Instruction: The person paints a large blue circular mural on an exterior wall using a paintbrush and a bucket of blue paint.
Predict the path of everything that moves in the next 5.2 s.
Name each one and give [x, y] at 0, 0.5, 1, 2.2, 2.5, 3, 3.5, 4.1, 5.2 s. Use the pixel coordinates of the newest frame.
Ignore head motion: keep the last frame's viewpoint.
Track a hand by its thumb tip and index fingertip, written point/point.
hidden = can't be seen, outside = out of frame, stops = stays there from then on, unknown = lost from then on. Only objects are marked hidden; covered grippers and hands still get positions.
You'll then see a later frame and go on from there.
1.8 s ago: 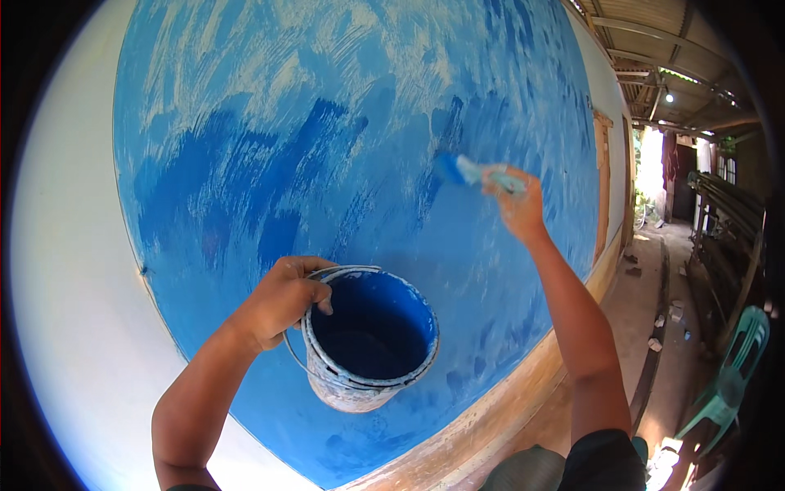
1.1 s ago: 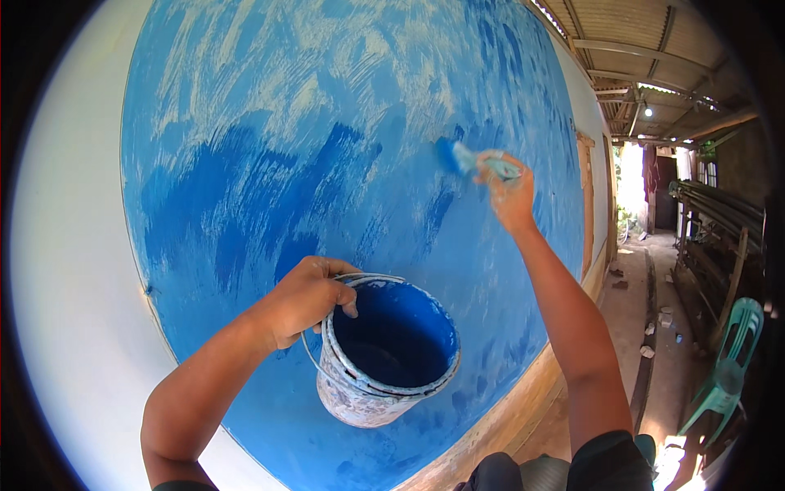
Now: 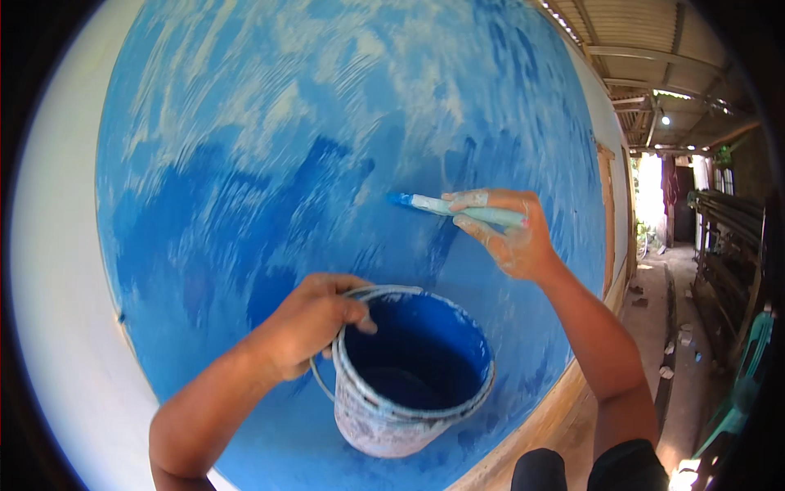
white bucket of blue paint: [411, 369] [460, 327] [454, 321] [470, 323] [491, 314] [537, 248] [523, 177] [530, 166] [550, 178]
paintbrush with pale green handle: [454, 209] [483, 181] [479, 188] [539, 210] [536, 263] [553, 137] [551, 134] [552, 141] [566, 172]
left hand: [366, 332]/[384, 315] [427, 274]/[435, 264] [442, 242]/[423, 247] [441, 210]/[459, 168] [460, 217]/[475, 167] [476, 198]/[474, 129] [475, 174]/[462, 131] [482, 168]/[468, 132] [519, 162]/[517, 160]
right hand: [458, 221]/[452, 205] [483, 188]/[478, 178] [483, 185]/[477, 174] [535, 225]/[534, 216] [534, 272]/[531, 266] [556, 147]/[555, 139] [556, 141]/[555, 138] [554, 138]/[553, 142] [570, 172]/[568, 172]

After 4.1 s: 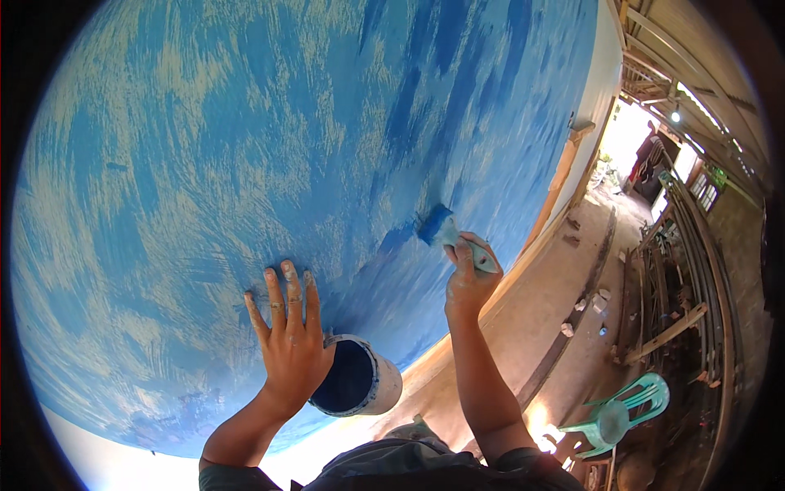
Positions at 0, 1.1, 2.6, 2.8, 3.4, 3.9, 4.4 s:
white bucket of blue paint: [357, 377] [396, 351] [415, 349] [417, 351] [419, 343] [442, 332] [430, 337]
paintbrush with pale green handle: [456, 241] [469, 256] [471, 239] [479, 216] [509, 165] [493, 228] [477, 262]
left hand: [320, 332]/[307, 283] [373, 311]/[372, 305] [387, 320]/[388, 319] [390, 321]/[390, 320] [389, 307]/[389, 308] [413, 296]/[417, 299] [406, 300]/[409, 303]
right hand: [460, 241]/[460, 236] [474, 259]/[473, 255] [477, 236]/[474, 234] [492, 224]/[491, 220] [519, 175]/[516, 172] [494, 221]/[492, 223] [483, 254]/[483, 254]

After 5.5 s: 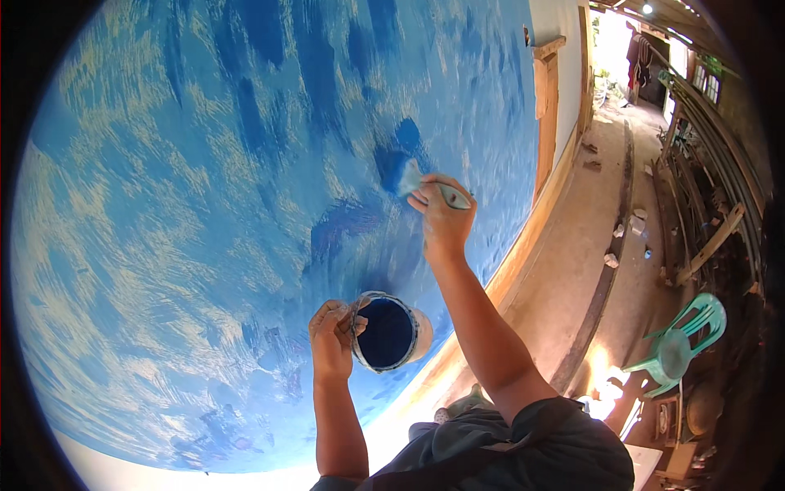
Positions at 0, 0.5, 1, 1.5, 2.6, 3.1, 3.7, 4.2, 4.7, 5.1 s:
white bucket of blue paint: [391, 331] [398, 333] [387, 337] [415, 320] [486, 303] [499, 304] [486, 287] [472, 286] [464, 286] [464, 286]
paintbrush with pale green handle: [423, 185] [438, 254] [409, 235] [470, 272] [532, 288] [564, 283] [519, 303] [503, 294] [494, 284] [478, 290]
left hand: [343, 308]/[348, 310] [346, 310]/[351, 311] [338, 314]/[344, 314] [381, 287]/[387, 290] [458, 289]/[448, 297] [472, 292]/[456, 298] [462, 287]/[444, 294] [445, 287]/[433, 298] [438, 292]/[428, 305] [442, 296]/[433, 303]
right hand: [428, 190]/[425, 189] [440, 248]/[438, 249] [418, 240]/[419, 234] [459, 267]/[454, 271] [515, 288]/[520, 280] [546, 273]/[553, 278] [510, 326]/[502, 315] [501, 305]/[495, 293] [492, 292]/[496, 278] [477, 294]/[478, 282]

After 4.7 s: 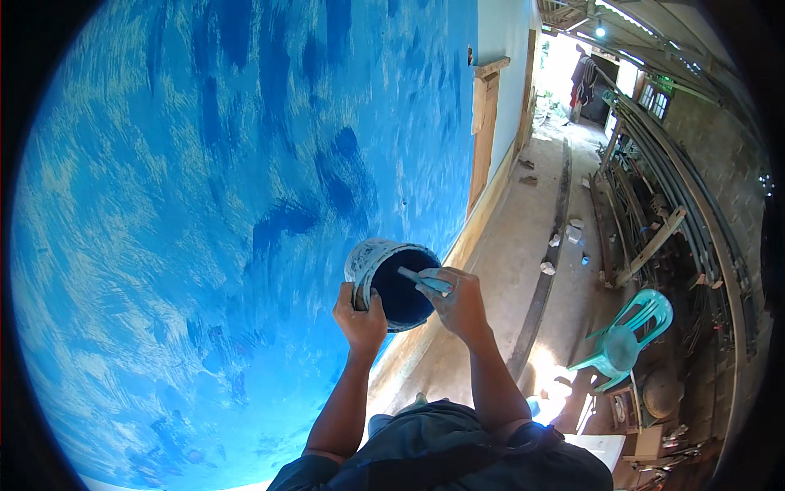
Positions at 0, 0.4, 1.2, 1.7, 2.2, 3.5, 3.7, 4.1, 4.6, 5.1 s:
white bucket of blue paint: [394, 284] [394, 284] [372, 293] [265, 374] [188, 474] outside [186, 489] [143, 485] [127, 480] [148, 490]
paintbrush with pale green handle: [422, 280] [408, 287] [406, 280] [271, 339] [171, 440] [196, 478] [168, 463] hidden hidden hidden
left hand: [369, 291]/[360, 303] [373, 294]/[365, 301] [336, 301]/[322, 308] [237, 386]/[229, 394] outside outside outside outside unknown
right hand: [421, 288]/[424, 274] [407, 292]/[408, 280] [416, 287]/[417, 277] [279, 351]/[269, 337] [178, 449]/[173, 443] [199, 482]/[181, 477] [173, 473]/[165, 465] unknown

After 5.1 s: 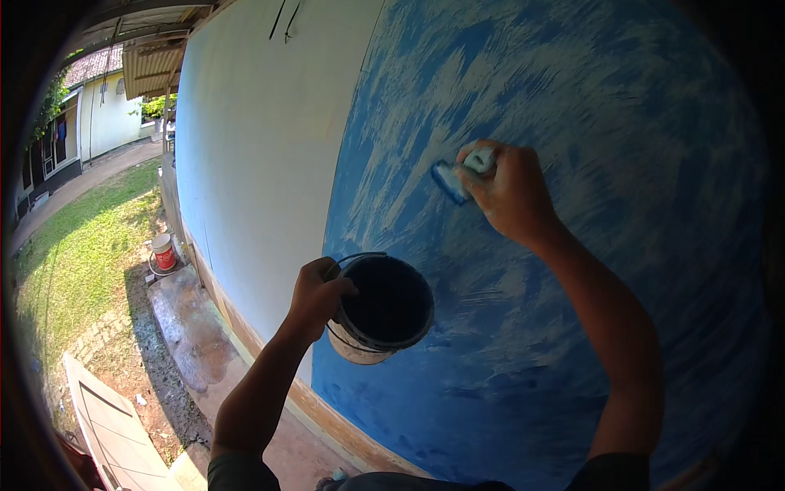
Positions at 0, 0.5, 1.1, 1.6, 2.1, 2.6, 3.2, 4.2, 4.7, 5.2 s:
white bucket of blue paint: [380, 308] [354, 332] [351, 353] [346, 359] [332, 357] [332, 359] [331, 358] [333, 356] [331, 342] [331, 330]
paintbrush with pale green handle: [462, 173] [457, 230] [482, 232] [485, 225] [426, 279] [392, 322] [412, 309] [428, 242] [393, 274] [397, 247]
left hand: [352, 287]/[342, 284] [327, 324]/[316, 324] [326, 357]/[314, 363] [323, 364]/[312, 369] [307, 363]/[297, 368] [308, 364]/[298, 369] [307, 363]/[297, 369] [310, 361]/[300, 367] [309, 346]/[298, 351] [308, 339]/[297, 344]
right hand: [464, 166]/[466, 164] [463, 226]/[466, 221] [470, 247]/[474, 241] [470, 249]/[470, 242] [423, 292]/[423, 282] [397, 324]/[394, 314] [410, 314]/[407, 306] [418, 252]/[422, 244] [395, 280]/[397, 272] [392, 258]/[396, 254]

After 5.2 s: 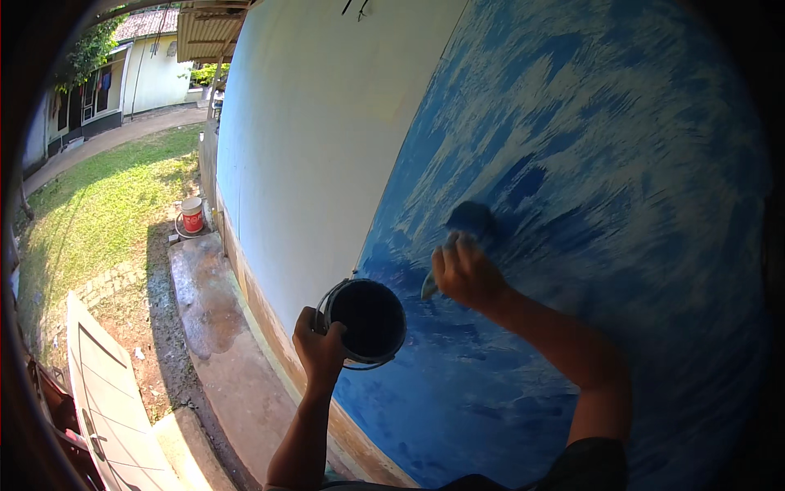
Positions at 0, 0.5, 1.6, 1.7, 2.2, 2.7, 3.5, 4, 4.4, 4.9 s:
white bucket of blue paint: [365, 322] [364, 328] [348, 345] [345, 345] [338, 349] [347, 344] [364, 348] [474, 295] [506, 265] [484, 267]
paintbrush with pale green handle: [453, 245] [474, 211] [365, 366] [362, 365] [374, 332] [358, 366] [414, 342] [609, 224] [620, 158] [669, 90]
left hand: [338, 328]/[326, 330] [338, 332]/[324, 336] [318, 357]/[303, 358] [318, 358]/[303, 359] [313, 355]/[300, 356] [319, 357]/[306, 358] [330, 347]/[313, 347] [448, 248]/[443, 245] [481, 213]/[478, 210] [454, 219]/[446, 212]
right hand: [445, 257]/[450, 253] [471, 224]/[474, 213] [366, 375]/[356, 361] [359, 368]/[350, 356] [362, 336]/[365, 331] [340, 366]/[341, 361] [410, 353]/[408, 340] [605, 230]/[604, 215] [612, 170]/[616, 160] [660, 97]/[664, 90]

